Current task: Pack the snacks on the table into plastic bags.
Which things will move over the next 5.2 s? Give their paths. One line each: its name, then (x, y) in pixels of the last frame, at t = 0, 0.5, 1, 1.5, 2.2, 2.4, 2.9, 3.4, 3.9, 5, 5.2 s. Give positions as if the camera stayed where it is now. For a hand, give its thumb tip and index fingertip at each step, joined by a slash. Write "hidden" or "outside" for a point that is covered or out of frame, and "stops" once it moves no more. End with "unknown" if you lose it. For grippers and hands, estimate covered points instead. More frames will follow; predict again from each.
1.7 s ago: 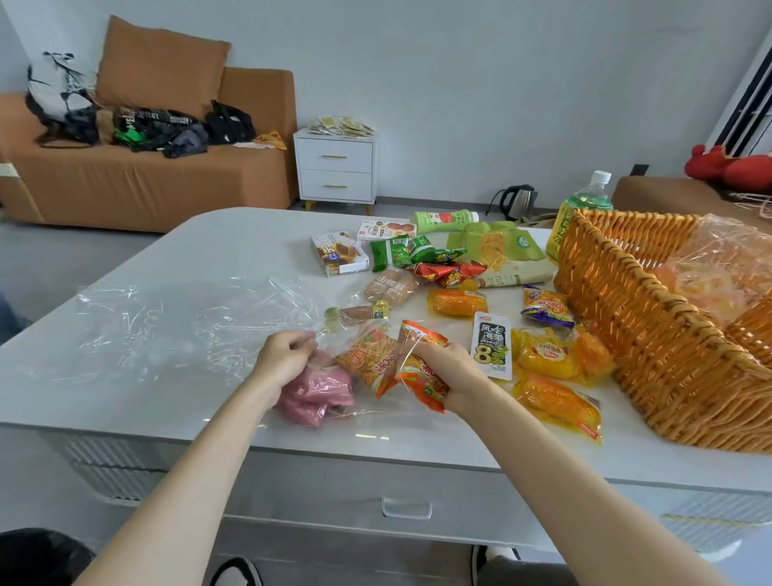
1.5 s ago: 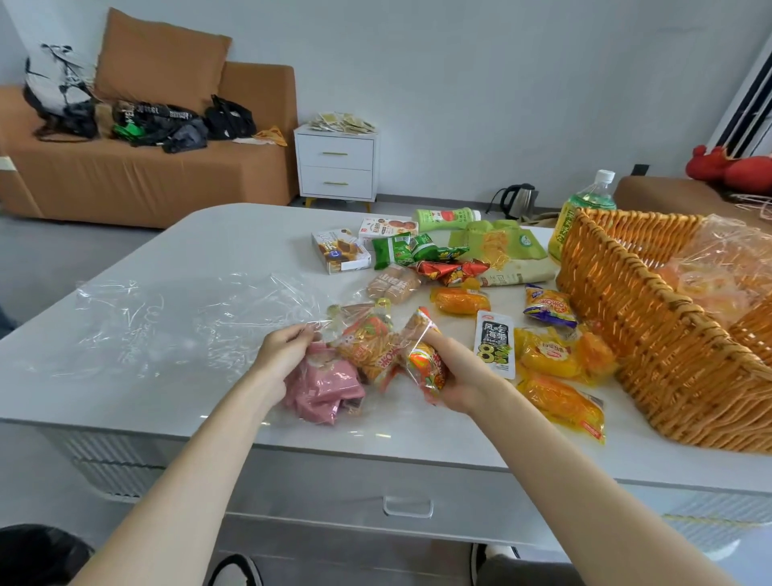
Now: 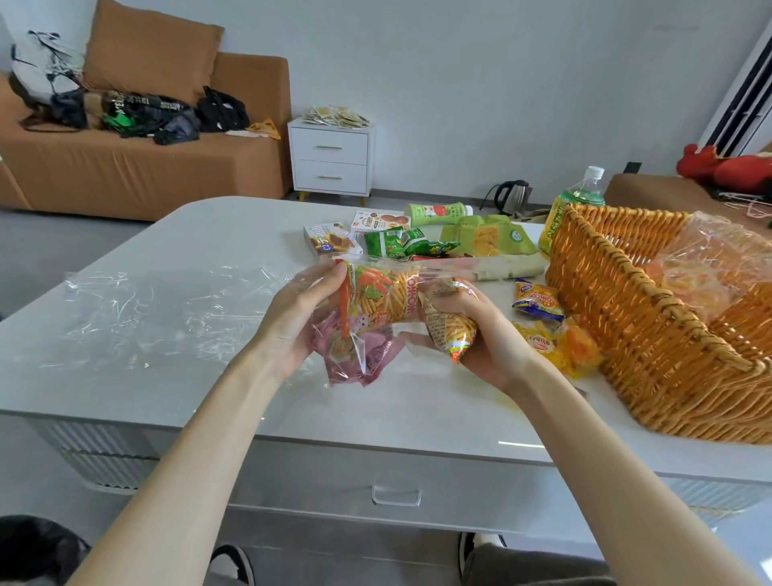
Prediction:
clear plastic bag with pink snacks: (368, 329) (388, 307) (354, 331) (347, 340) (350, 328) (350, 328) (352, 327) (358, 331) (347, 333) (360, 345) (359, 323)
orange Mimi snack packet: (380, 296) (380, 297) (333, 346) (333, 346) (322, 362) (322, 362) (323, 361) (327, 362) (317, 369) (320, 387) (325, 367)
orange Mimi snack packet: (450, 324) (447, 300) (384, 324) (392, 321) (388, 217) (366, 220) (363, 213) (353, 294) (340, 321) (334, 328) (336, 311)
left hand: (346, 269)/(355, 264) (347, 272)/(347, 258) (313, 284)/(340, 293) (323, 291)/(340, 291) (307, 272)/(326, 269) (305, 275)/(325, 270) (307, 274)/(323, 267) (306, 275)/(327, 270) (306, 276)/(326, 270) (320, 271)/(338, 288) (317, 254)/(334, 273)
right hand: (426, 305)/(413, 283) (415, 290)/(416, 262) (340, 323)/(347, 296) (341, 318)/(352, 285) (395, 201)/(417, 197) (388, 207)/(397, 181) (392, 208)/(394, 185) (371, 280)/(373, 261) (349, 295)/(339, 289) (380, 257)/(407, 290) (395, 300)/(414, 275)

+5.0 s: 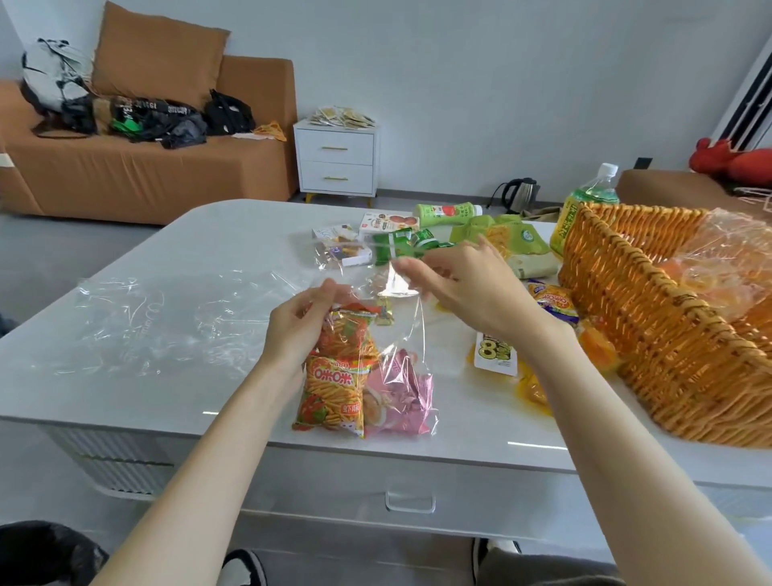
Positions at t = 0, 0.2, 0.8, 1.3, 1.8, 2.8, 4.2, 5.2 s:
clear plastic bag with pink snacks: (374, 350) (374, 328) (386, 321) (393, 363) (390, 364) (381, 362) (372, 356) (384, 334)
orange Mimi snack packet: (334, 394) (338, 374) (348, 354) (359, 364) (372, 328) (357, 325) (350, 325) (350, 325)
orange Mimi snack packet: (347, 333) (349, 316) (366, 306) (401, 326) (416, 342) (407, 344) (393, 340) (410, 362)
white and black seaweed packet: (496, 350) (496, 350) (496, 350) (496, 350) (496, 350) (496, 350) (517, 339) (556, 311)
orange vacuum-sealed snack: (459, 296) (459, 296) (459, 296) (459, 296) (459, 296) (459, 296) (459, 296) (476, 298)
left hand: (332, 275)/(350, 292) (329, 259)/(346, 277) (349, 243)/(362, 253) (386, 276)/(367, 260) (389, 396)/(383, 301) (374, 409)/(378, 313) (442, 366)/(468, 353) (478, 305)/(478, 281)
right hand: (395, 261)/(422, 294) (410, 304)/(428, 278) (425, 300)/(441, 290) (452, 325)/(464, 331) (455, 347)/(463, 366) (417, 339)/(411, 345) (506, 343)/(518, 316) (552, 322)/(553, 329)

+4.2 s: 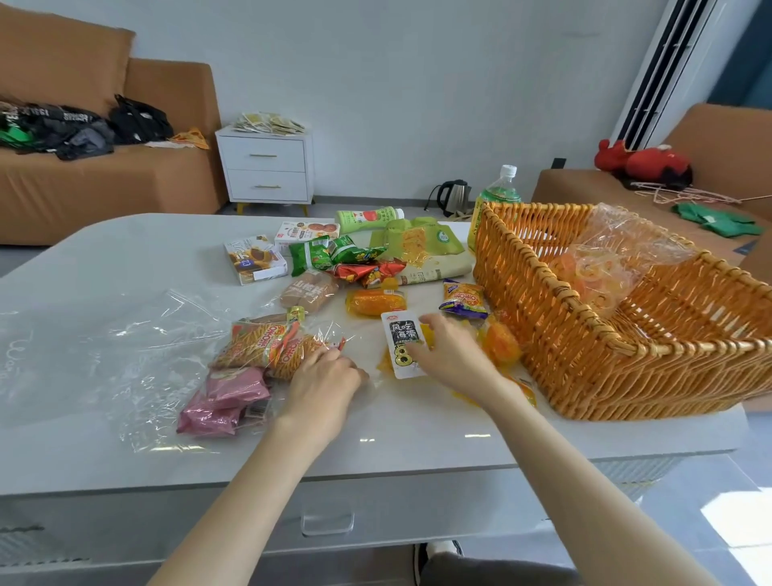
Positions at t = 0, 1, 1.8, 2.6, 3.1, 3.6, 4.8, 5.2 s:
clear plastic bag with pink snacks: (259, 377) (271, 352) (271, 352) (230, 375) (237, 386) (271, 385) (278, 397) (277, 398)
orange Mimi snack packet: (251, 344) (251, 344) (251, 344) (245, 339) (245, 341) (264, 342) (272, 349) (275, 349)
orange Mimi snack packet: (302, 354) (320, 375) (320, 375) (324, 364) (322, 363) (340, 376) (319, 380) (308, 384)
white and black seaweed packet: (405, 343) (448, 282) (426, 267) (405, 237) (354, 368) (316, 390) (297, 423) (291, 433)
blue and orange snack packet: (464, 300) (464, 300) hidden (403, 327) (348, 369) (302, 385) (299, 400) (303, 415)
orange vacuum-sealed snack: (375, 302) (389, 304) (382, 316) (369, 317) stops
left hand: (347, 377)/(375, 360) (389, 310)/(391, 285) (379, 295)/(381, 278) (347, 390)/(313, 306) (336, 379)/(307, 316) (247, 351)/(231, 334) (254, 359)/(238, 335) (257, 362)/(238, 338)
right hand: (409, 346)/(423, 317) (460, 319)/(461, 326) (439, 293)/(452, 292) (425, 276)/(423, 283) (385, 351)/(384, 355) (373, 368)/(375, 369) (346, 404)/(344, 399) (347, 404)/(346, 401)

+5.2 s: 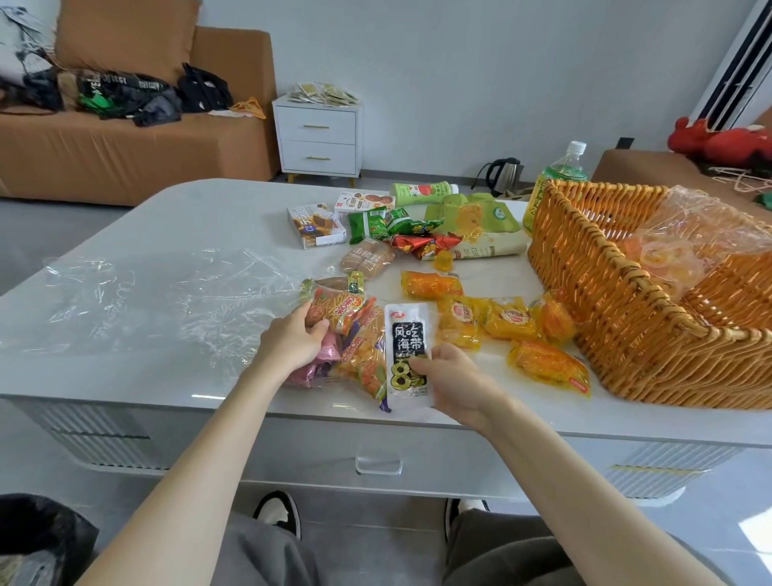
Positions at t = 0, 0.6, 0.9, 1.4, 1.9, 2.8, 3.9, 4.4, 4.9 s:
clear plastic bag with pink snacks: (344, 350) (357, 348) (359, 346) (356, 347) (358, 351) (349, 349) (357, 344) (343, 346) (334, 328)
orange Mimi snack packet: (364, 344) (387, 330) (389, 330) (377, 338) hidden hidden (393, 335) (389, 338) (373, 330)
white and black seaweed packet: (410, 354) (473, 359) (472, 362) (421, 341) (400, 321) (346, 340) (295, 355) (283, 342) (284, 317)
blue and orange snack packet: (368, 366) (387, 382) (389, 379) (387, 377) (380, 366) (385, 373) (408, 380) (376, 399) (343, 378)
left hand: (327, 317)/(309, 295) (411, 342)/(375, 294) (401, 343)/(372, 292) (394, 334)/(375, 293) (347, 302)/(329, 286) (315, 304)/(320, 284) (418, 359)/(389, 296) (409, 359)/(377, 294) (332, 354)/(368, 300)
right hand: (408, 361)/(408, 358) (480, 355)/(469, 364) (475, 352)/(461, 358) (423, 336)/(432, 328) (431, 342)/(434, 345) (396, 336)/(396, 332) (428, 332)/(445, 335) (427, 350)/(443, 331) (427, 355)/(429, 344)

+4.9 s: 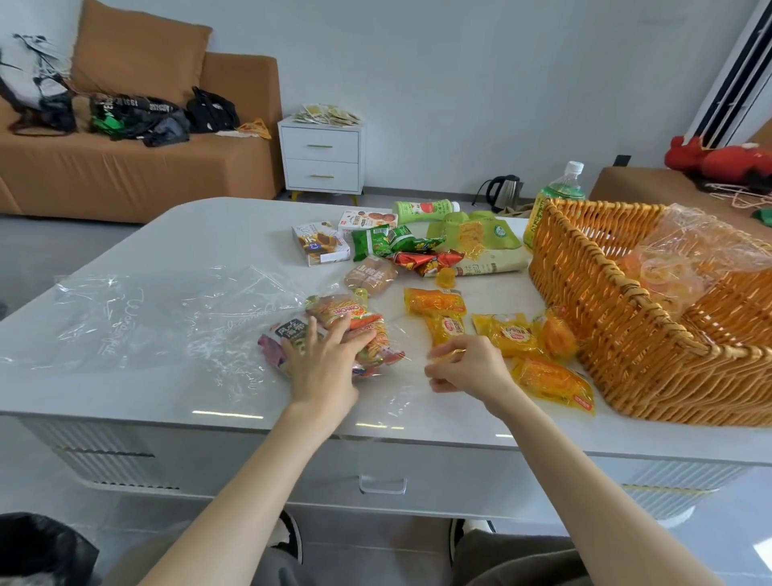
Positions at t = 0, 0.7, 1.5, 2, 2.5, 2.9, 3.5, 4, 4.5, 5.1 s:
clear plastic bag with pink snacks: (338, 344) (282, 336) (276, 338) (318, 349) (321, 353) (327, 352) (319, 347) (335, 343) stops
orange Mimi snack packet: (340, 312) (280, 307) (280, 306) (314, 314) (315, 314) (324, 314) (319, 315) (355, 311) stops
orange Mimi snack packet: (376, 347) (317, 335) (336, 336) (351, 333) (344, 332) hidden hidden hidden hidden hidden
white and black seaweed packet: (289, 335) (232, 331) (242, 336) (278, 346) (309, 355) (320, 359) (298, 349) (306, 324) stops
blue and orange snack packet: (347, 395) (306, 368) (319, 371) (327, 373) (331, 383) (339, 386) (327, 372) (317, 360) (305, 363) (304, 366)
small brown and green snack packet: (344, 298) (341, 298) (401, 312) (410, 370) (353, 341) (357, 332) (363, 337) (361, 345) (357, 350) (355, 351)
left hand: (336, 371)/(372, 318) (312, 366)/(321, 324) (325, 325)/(332, 314) (337, 306)/(311, 287) (304, 323)/(286, 306) (310, 325)/(294, 304) (366, 442)/(372, 396) (299, 420)/(310, 387) (281, 399)/(308, 373) (277, 353)/(290, 367)
right hand: (431, 372)/(433, 361) (359, 296)/(350, 278) (385, 284)/(399, 291) (394, 351)/(394, 361) (363, 331)/(371, 338) (367, 349)/(363, 355) (393, 328)/(402, 313) (412, 361)/(374, 362) (393, 391)/(369, 379) (392, 348)/(382, 365)

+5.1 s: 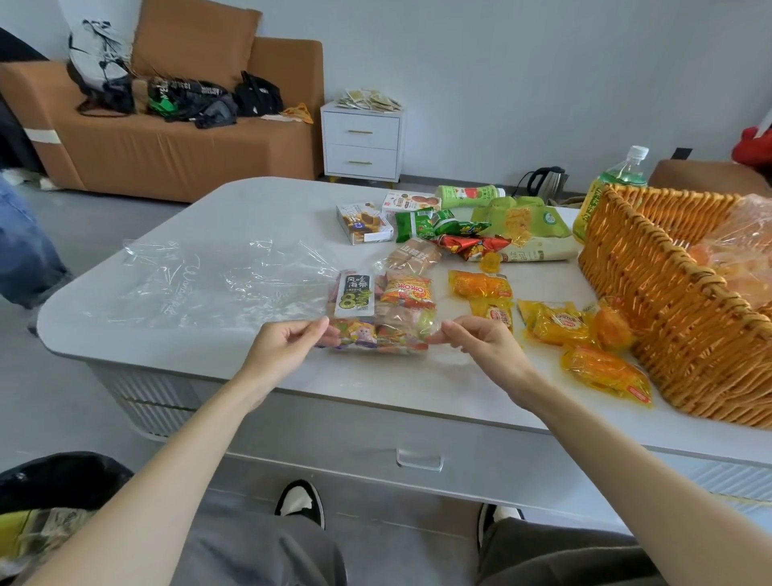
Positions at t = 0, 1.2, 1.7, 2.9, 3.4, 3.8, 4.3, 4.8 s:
clear plastic bag with pink snacks: (382, 314) (383, 323) (384, 314) (393, 308) (508, 251) (751, 182) outside (724, 259)
orange Mimi snack packet: (407, 290) (411, 295) (411, 297) (413, 271) (487, 194) (730, 109) outside hidden
white and black seaweed packet: (355, 294) (357, 302) (358, 296) (364, 293) (464, 280) (696, 211) outside (708, 267)
blue and orange snack packet: (353, 335) (353, 345) hidden (372, 343) (524, 328) outside hidden hidden
small brown and green snack packet: (405, 323) (406, 335) (392, 332) (417, 312) (549, 236) outside outside hidden
left hand: (328, 321)/(339, 335) (317, 324)/(312, 342) (337, 365)/(379, 318) (390, 298)/(337, 292) (457, 253)/(468, 249) (676, 189)/(660, 217) (703, 216)/(670, 193) (679, 244)/(673, 214)
right hand: (441, 323)/(429, 340) (439, 337)/(439, 355) (432, 362)/(400, 341) (414, 328)/(443, 289) (561, 240)/(598, 225) outside outside (724, 218)/(740, 181)

